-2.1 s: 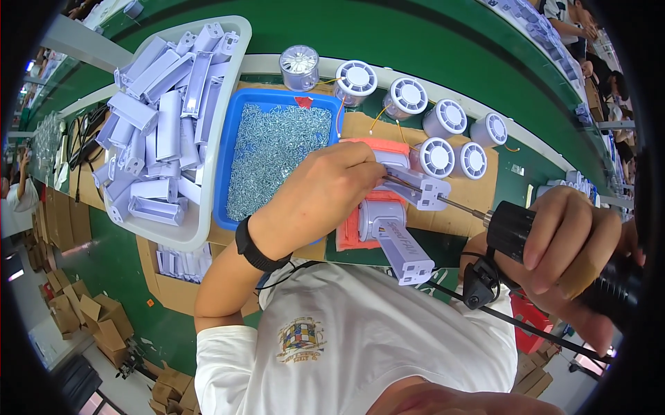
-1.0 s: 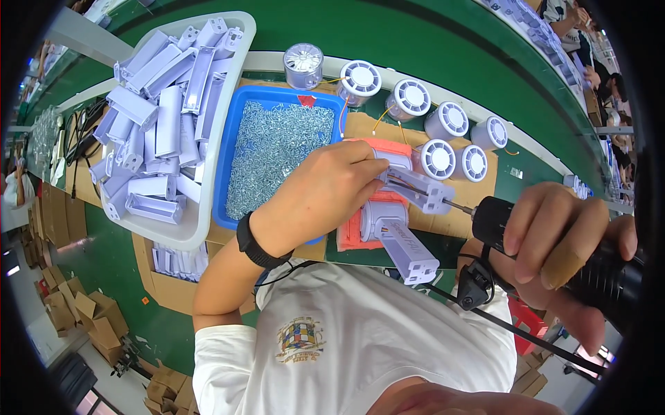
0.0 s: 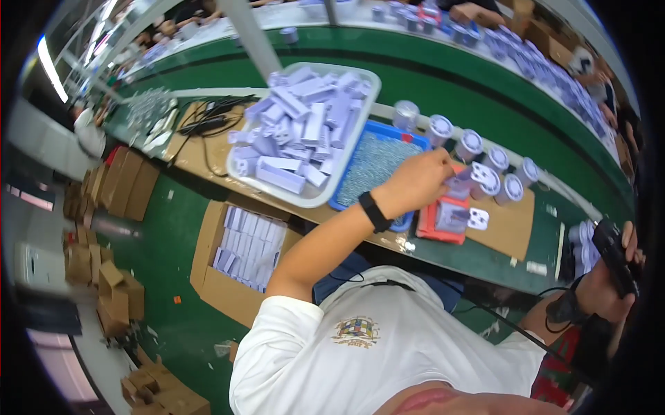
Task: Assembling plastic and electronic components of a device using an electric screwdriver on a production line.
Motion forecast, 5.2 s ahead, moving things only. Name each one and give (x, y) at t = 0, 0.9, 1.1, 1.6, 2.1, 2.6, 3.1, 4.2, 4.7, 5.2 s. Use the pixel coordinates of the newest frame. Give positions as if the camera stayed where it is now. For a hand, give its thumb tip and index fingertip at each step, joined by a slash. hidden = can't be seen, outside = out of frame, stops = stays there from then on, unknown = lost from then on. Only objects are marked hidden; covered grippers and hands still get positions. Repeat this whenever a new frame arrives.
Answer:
black electric screwdriver: (614, 259) (530, 251) (531, 244) (534, 238) stops
lavender fan with attached handle: (467, 181) (456, 184) (456, 184) (456, 179) (493, 80) (515, 109) (562, 142) stops
lavender fan with attached handle: (458, 218) (458, 218) (458, 218) (453, 204) (484, 77) (499, 107) (524, 122) stops
round lavender fan head: (289, 35) (289, 35) (289, 35) (289, 35) (289, 35) (289, 35) (326, 41) (244, 141) (265, 228) (308, 212)
lavender handle shell: (347, 124) (347, 124) (347, 124) (347, 124) (347, 124) (347, 124) (347, 124) (347, 124) (335, 117) (421, 211)
left hand: (441, 185)/(446, 175) (425, 241)/(434, 202) (421, 244)/(431, 206) (421, 242)/(430, 208) (420, 249)/(429, 211) (382, 150)/(380, 134) (324, 38)/(314, 38) (208, 124)/(247, 100) (228, 230)/(254, 195) (284, 220)/(304, 176)

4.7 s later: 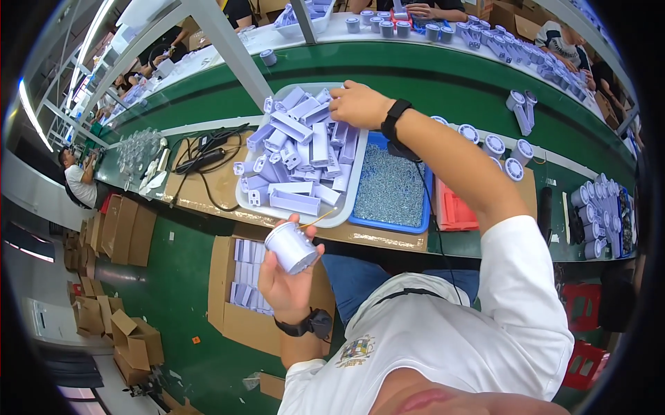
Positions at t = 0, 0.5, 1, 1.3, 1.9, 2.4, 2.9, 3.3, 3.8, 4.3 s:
round lavender fan head: (291, 247) (337, 222) (380, 216) (395, 217) (414, 211) (418, 211) (420, 213) (428, 225) (435, 232) (486, 194)
lavender handle shell: (340, 129) (447, 205) (462, 222) (460, 226) (469, 235) (470, 234) (470, 236) (453, 265) (466, 261) (523, 212)
red two-slot jig: (454, 205) (454, 205) (454, 205) (454, 205) (454, 205) (454, 205) (454, 205) (454, 205) (454, 205) (457, 189)
left hand: (257, 254)/(275, 216) (317, 236)/(324, 190) (361, 227)/(364, 181) (383, 231)/(375, 180) (419, 237)/(400, 190) (426, 240)/(405, 190) (431, 253)/(406, 193) (427, 275)/(427, 217) (437, 277)/(441, 220) (458, 238)/(457, 193)
right hand: (343, 117)/(339, 115) (453, 224)/(447, 201) (465, 241)/(458, 218) (460, 247)/(454, 218) (441, 254)/(469, 221) (438, 252)/(470, 221) (437, 256)/(469, 226) (441, 258)/(443, 215) (447, 255)/(450, 224) (480, 221)/(492, 184)

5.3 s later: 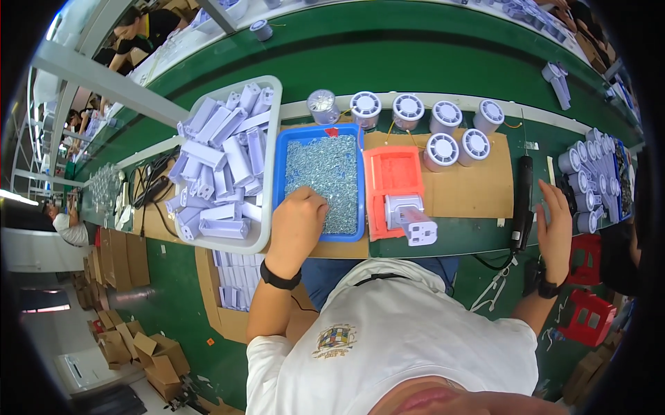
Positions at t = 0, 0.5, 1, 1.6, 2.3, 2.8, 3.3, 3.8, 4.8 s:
round lavender fan head: (441, 151) (438, 150) (465, 154) (495, 291) (334, 321) (330, 295) (299, 295) (270, 280) (303, 253)
lavender handle shell: (236, 161) (236, 161) (233, 158) (226, 191) (261, 253) (273, 262) (304, 278) (339, 293) (358, 310)
left hand: (323, 208)/(322, 202) (335, 192)/(335, 183) (249, 177)/(230, 174) (241, 216)/(211, 199) (315, 241)/(274, 242) (337, 303)/(312, 252) (269, 302)/(297, 250) (245, 315)/(255, 248) (325, 282)/(275, 226)
right hand: (534, 216)/(538, 183) (445, 175)/(452, 141) (469, 175)/(484, 132) (482, 301)/(533, 217) (350, 314)/(350, 268) (329, 318)/(344, 257) (333, 335)/(331, 243) (346, 308)/(342, 276) (343, 298)/(350, 277)

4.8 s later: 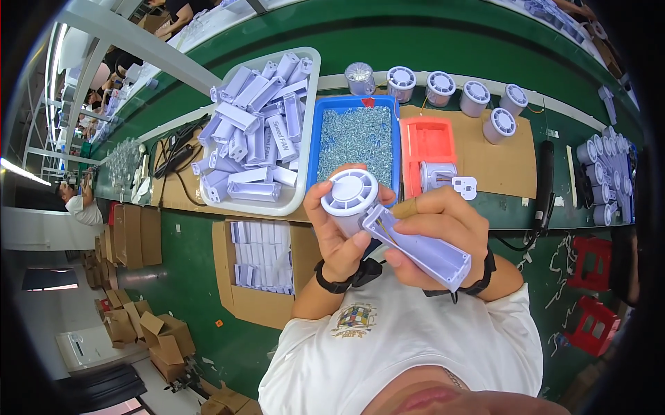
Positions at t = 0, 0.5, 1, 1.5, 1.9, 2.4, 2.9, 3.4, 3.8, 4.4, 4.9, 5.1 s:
black electric screwdriver: (544, 184) (544, 184) (544, 184) (544, 184) (544, 184) (544, 184) (544, 184) (560, 198) (617, 223) (633, 228) (619, 227) (593, 209)
round lavender fan head: (351, 200) (357, 201) (358, 217) (377, 224) (488, 99) (435, 138) stops
lavender handle shell: (419, 247) (423, 243) (404, 275) (422, 287) (558, 154) (454, 129) stops
left hand: (367, 238)/(319, 177) (382, 243)/(336, 194) (376, 268)/(343, 213) (382, 287)/(368, 215) (430, 196)/(400, 114) (379, 182)/(377, 176) (373, 179)/(373, 176) (367, 171)/(365, 165) (384, 169)/(383, 164) (397, 171)/(396, 164) (416, 189)/(417, 183) (430, 195)/(427, 187)
right hand: (388, 252)/(400, 225) (385, 255)/(401, 224) (385, 260)/(388, 217) (402, 255)/(401, 217) (474, 146)/(496, 87) (452, 156)/(439, 123) (563, 192)/(550, 171) (556, 199)/(551, 187) (619, 231)/(618, 195) unknown

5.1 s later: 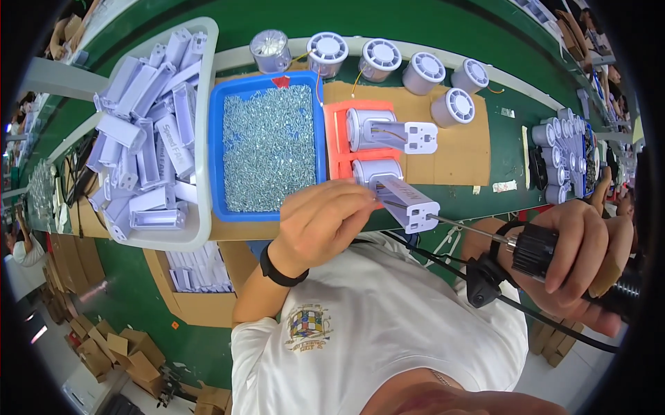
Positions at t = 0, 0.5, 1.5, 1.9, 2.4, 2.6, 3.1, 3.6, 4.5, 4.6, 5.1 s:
black electric screwdriver: (578, 270) (575, 263) (563, 282) (564, 279) (558, 263) (555, 262) (562, 272) (565, 272) (557, 268) stops
round lavender fan head: (374, 176) (374, 176) (386, 174) (386, 175) (387, 173) (388, 173) (388, 171) (375, 178) stops
left hand: (367, 202)/(364, 199) (369, 207)/(372, 199) (376, 204)/(376, 175) (376, 202)/(377, 175) (377, 203)/(376, 176) (377, 202)/(377, 176) (374, 201)/(374, 175) (301, 188)/(298, 188) (309, 188)/(305, 186) (320, 190)/(319, 188) (359, 197)/(364, 184)

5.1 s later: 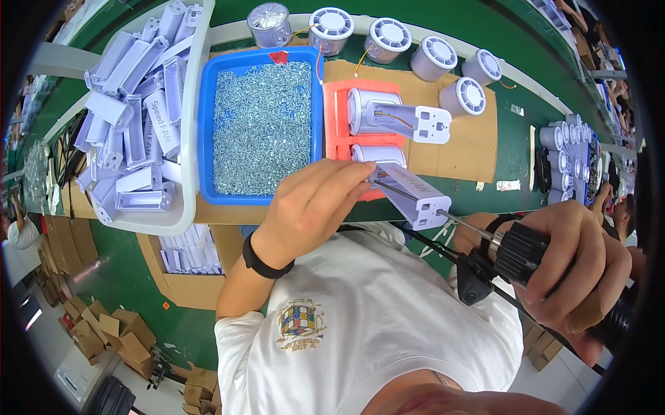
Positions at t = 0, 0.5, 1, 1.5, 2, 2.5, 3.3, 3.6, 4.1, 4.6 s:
black electric screwdriver: (561, 284) (559, 285) (551, 301) (549, 290) (545, 288) (568, 310) (560, 300) (559, 296) (559, 292) (548, 305)
left hand: (358, 185)/(364, 172) (365, 196)/(382, 173) (365, 198)/(399, 164) (366, 195)/(388, 164) (366, 195)/(374, 160) (316, 175)/(314, 157) (301, 172)/(294, 171) (349, 187)/(347, 177) (363, 189)/(369, 178) (365, 197)/(376, 181)

